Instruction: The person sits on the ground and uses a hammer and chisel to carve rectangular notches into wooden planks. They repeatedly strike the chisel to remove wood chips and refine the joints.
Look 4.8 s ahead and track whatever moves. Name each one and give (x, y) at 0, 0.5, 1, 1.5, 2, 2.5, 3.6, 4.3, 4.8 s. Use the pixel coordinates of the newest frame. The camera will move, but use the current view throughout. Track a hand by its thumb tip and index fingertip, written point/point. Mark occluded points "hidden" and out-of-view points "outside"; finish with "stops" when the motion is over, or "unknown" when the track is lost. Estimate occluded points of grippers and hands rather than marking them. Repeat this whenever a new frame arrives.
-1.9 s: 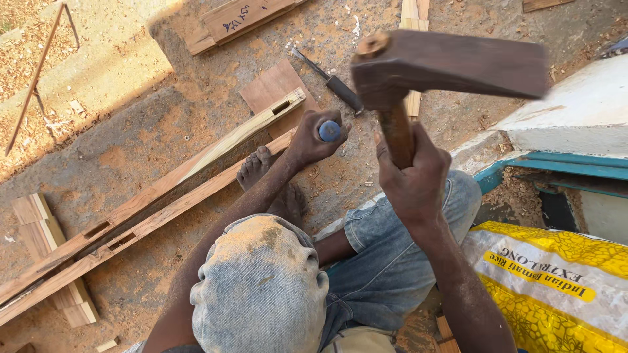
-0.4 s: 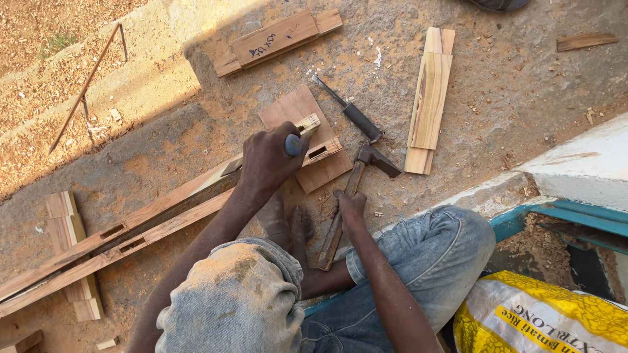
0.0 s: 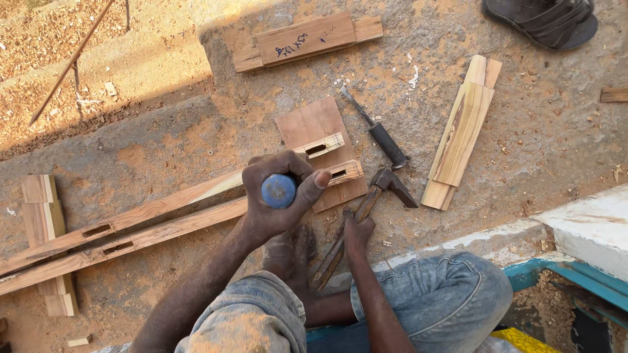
wide chisel with blue handle: (279, 192) (335, 209) (381, 220) (385, 217) (387, 214) (365, 199) (320, 137) (312, 121) (311, 118)
long mortised plank with pale yellow edge: (167, 232) (167, 232) (162, 248) (160, 232) (161, 224) stops
left hand: (325, 173)/(309, 183) (307, 205)/(306, 171) (235, 226)/(222, 204) (218, 237)/(220, 199) (217, 221)/(219, 200) (299, 217)/(297, 173) (349, 115)/(335, 128) (331, 94)/(319, 108) (328, 85)/(320, 102)
right hand: (346, 207)/(350, 214) (321, 227)/(329, 241) (374, 216)/(369, 230) (373, 214)/(373, 231) (378, 211)/(373, 225) (348, 205)/(353, 199) (357, 203)/(357, 204) (352, 201)/(354, 202) (361, 205)/(364, 206)

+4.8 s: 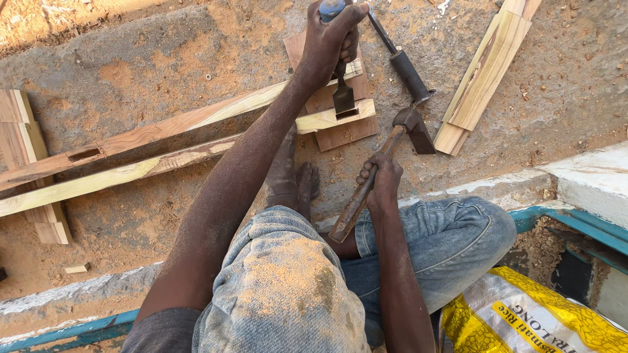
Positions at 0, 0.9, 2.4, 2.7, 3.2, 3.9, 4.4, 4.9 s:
adze-style hammer with wooden handle: (385, 157) (484, 136) outside (448, 168) (456, 161) (472, 200) (474, 261) (480, 262)
wide chisel with blue handle: (339, 54) (372, 100) (368, 118) (367, 114) (373, 121) (398, 111) (340, 99) (344, 105)
left hand: (365, 14)/(350, 35) (402, 102)/(394, 100) (394, 121)/(374, 127) (394, 119)/(385, 108) (399, 121)/(385, 121) (421, 116)/(403, 121) (373, 88)/(350, 103) (370, 100)/(351, 109)
right hand: (375, 157)/(376, 159) (447, 142)/(476, 136) (494, 172)/(501, 187) (433, 184)/(453, 163) (435, 176)/(461, 155) (453, 210)/(466, 211) (445, 254)/(449, 268) (447, 253)/(451, 268)

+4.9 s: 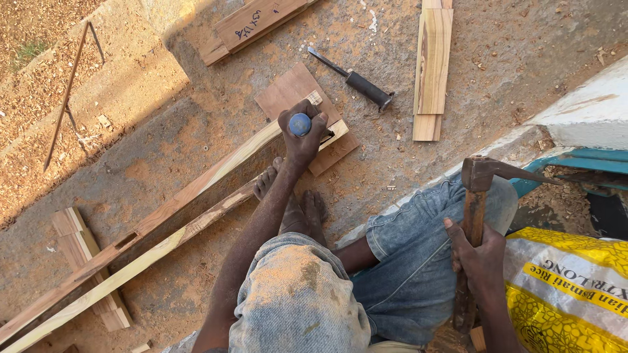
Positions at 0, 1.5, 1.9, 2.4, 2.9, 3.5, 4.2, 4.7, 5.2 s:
adze-style hammer with wooden handle: (473, 218) (376, 149) (427, 140) (456, 124) (459, 122) (410, 130) (454, 222) (454, 219) (491, 127)
wide chisel with blue handle: (304, 126) hidden (328, 126) (326, 123) (333, 124) (338, 122) (318, 114) (321, 111) (337, 110)
left hand: (322, 115)/(311, 127) (348, 123)/(346, 119) (347, 119)/(334, 130) (352, 116)/(333, 132) (355, 118)/(338, 134) (361, 116)/(355, 120) (352, 107)/(332, 125) (347, 100)/(336, 117) (360, 104)/(348, 118)
right hand: (445, 222)/(455, 235) (384, 149)/(392, 143) (404, 151)/(415, 143) (404, 122)/(416, 131) (409, 130)/(421, 132) (401, 142)/(415, 129) (433, 225)/(446, 241) (429, 223)/(440, 236) (440, 132)/(445, 153)

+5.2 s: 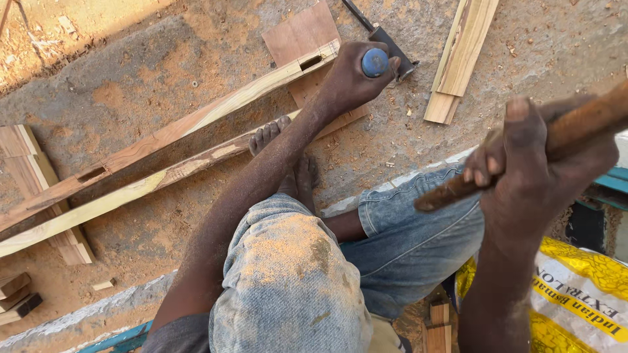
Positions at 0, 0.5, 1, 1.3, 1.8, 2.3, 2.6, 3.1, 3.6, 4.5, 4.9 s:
adze-style hammer with wooden handle: (579, 126) (592, 104) (627, 131) (425, 126) (463, 211) (458, 214) (451, 210) (476, 200) (471, 201) (407, 123) (398, 129)
wide chisel with blue handle: (371, 67) (369, 76) (364, 85) (359, 77) (330, 81) (334, 82) (333, 85) (331, 82) (336, 114) (333, 90) (325, 97)
left hand: (400, 65)/(381, 79) (395, 81)/(382, 87) (393, 82)/(372, 94) (389, 85)/(375, 93) (365, 72)/(339, 91) (372, 74)/(350, 92) (372, 78)/(347, 93) (366, 74)/(346, 93) (374, 104)/(349, 116) (366, 97)/(371, 73) (360, 87)/(359, 88)
right hand: (511, 119)/(506, 145) (505, 84)/(515, 106) (525, 109)/(526, 137) (416, 148)/(435, 148) (440, 214)/(444, 230) (432, 216)/(440, 229) (421, 213)/(428, 227) (439, 205)/(445, 217) (433, 199)/(441, 214) (410, 147)/(430, 133) (423, 139)/(428, 133)

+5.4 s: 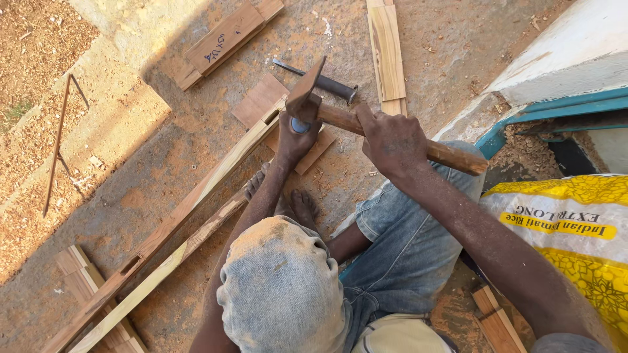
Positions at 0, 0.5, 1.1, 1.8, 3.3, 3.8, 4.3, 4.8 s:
adze-style hammer with wooden handle: (345, 120) (351, 121) (444, 207) (449, 221) (425, 192) (423, 189) (427, 193) (507, 154)
wide chisel with blue handle: (299, 126) (300, 122) (282, 48) (313, 22) (316, 26) stops
narrow chisel with black handle: (322, 81) (322, 81) (322, 81) (322, 81) (320, 97) (325, 113) (338, 158) (329, 129)
left hand: (321, 117)/(317, 110) (320, 116)/(317, 117) (299, 52)/(282, 48) (346, 70)/(357, 49) (347, 107)/(332, 82) (351, 128)/(352, 110) (370, 183)/(364, 174) (352, 139)/(354, 115)
right hand: (368, 129)/(367, 114) (372, 132)/(373, 120) (426, 224)/(436, 237) (435, 235)/(443, 235) (414, 203)/(424, 216) (417, 203)/(427, 215) (419, 204)/(428, 216) (459, 136)/(466, 152)

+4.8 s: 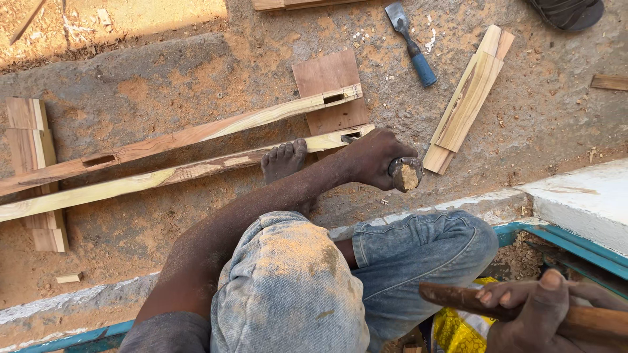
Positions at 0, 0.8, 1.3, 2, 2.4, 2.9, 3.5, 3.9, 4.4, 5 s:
adze-style hammer with wooden handle: (589, 324) (418, 193) (418, 186) (542, 338) (438, 191) (402, 187) (430, 139) (400, 135) stops
narrow chisel with black handle: (389, 164) (394, 137) (372, 140) (373, 135) (363, 140) (362, 138) (342, 100) (371, 129) (409, 183) (403, 183)
long mortised plank with pale yellow edge: (172, 176) (172, 176) (172, 176) (172, 176) (172, 176) (172, 176) (172, 176) (172, 176) (146, 184) (141, 201)
left hand: (397, 180)/(414, 160) (408, 156)/(405, 134) (385, 154)/(388, 132) (382, 153)/(387, 128) (376, 157)/(383, 129) (373, 156)/(381, 127) (380, 98)/(354, 108) (382, 110)/(372, 113) (237, 168)/(222, 151) (230, 185)/(228, 155)
right hand: (531, 263)/(525, 278) (408, 218)/(422, 215) (418, 225)/(443, 207) outside (428, 216)/(445, 205) (407, 222)/(422, 204) (414, 140)/(419, 148) (373, 151)/(356, 146) (410, 172)/(399, 179) (406, 169)/(395, 176)

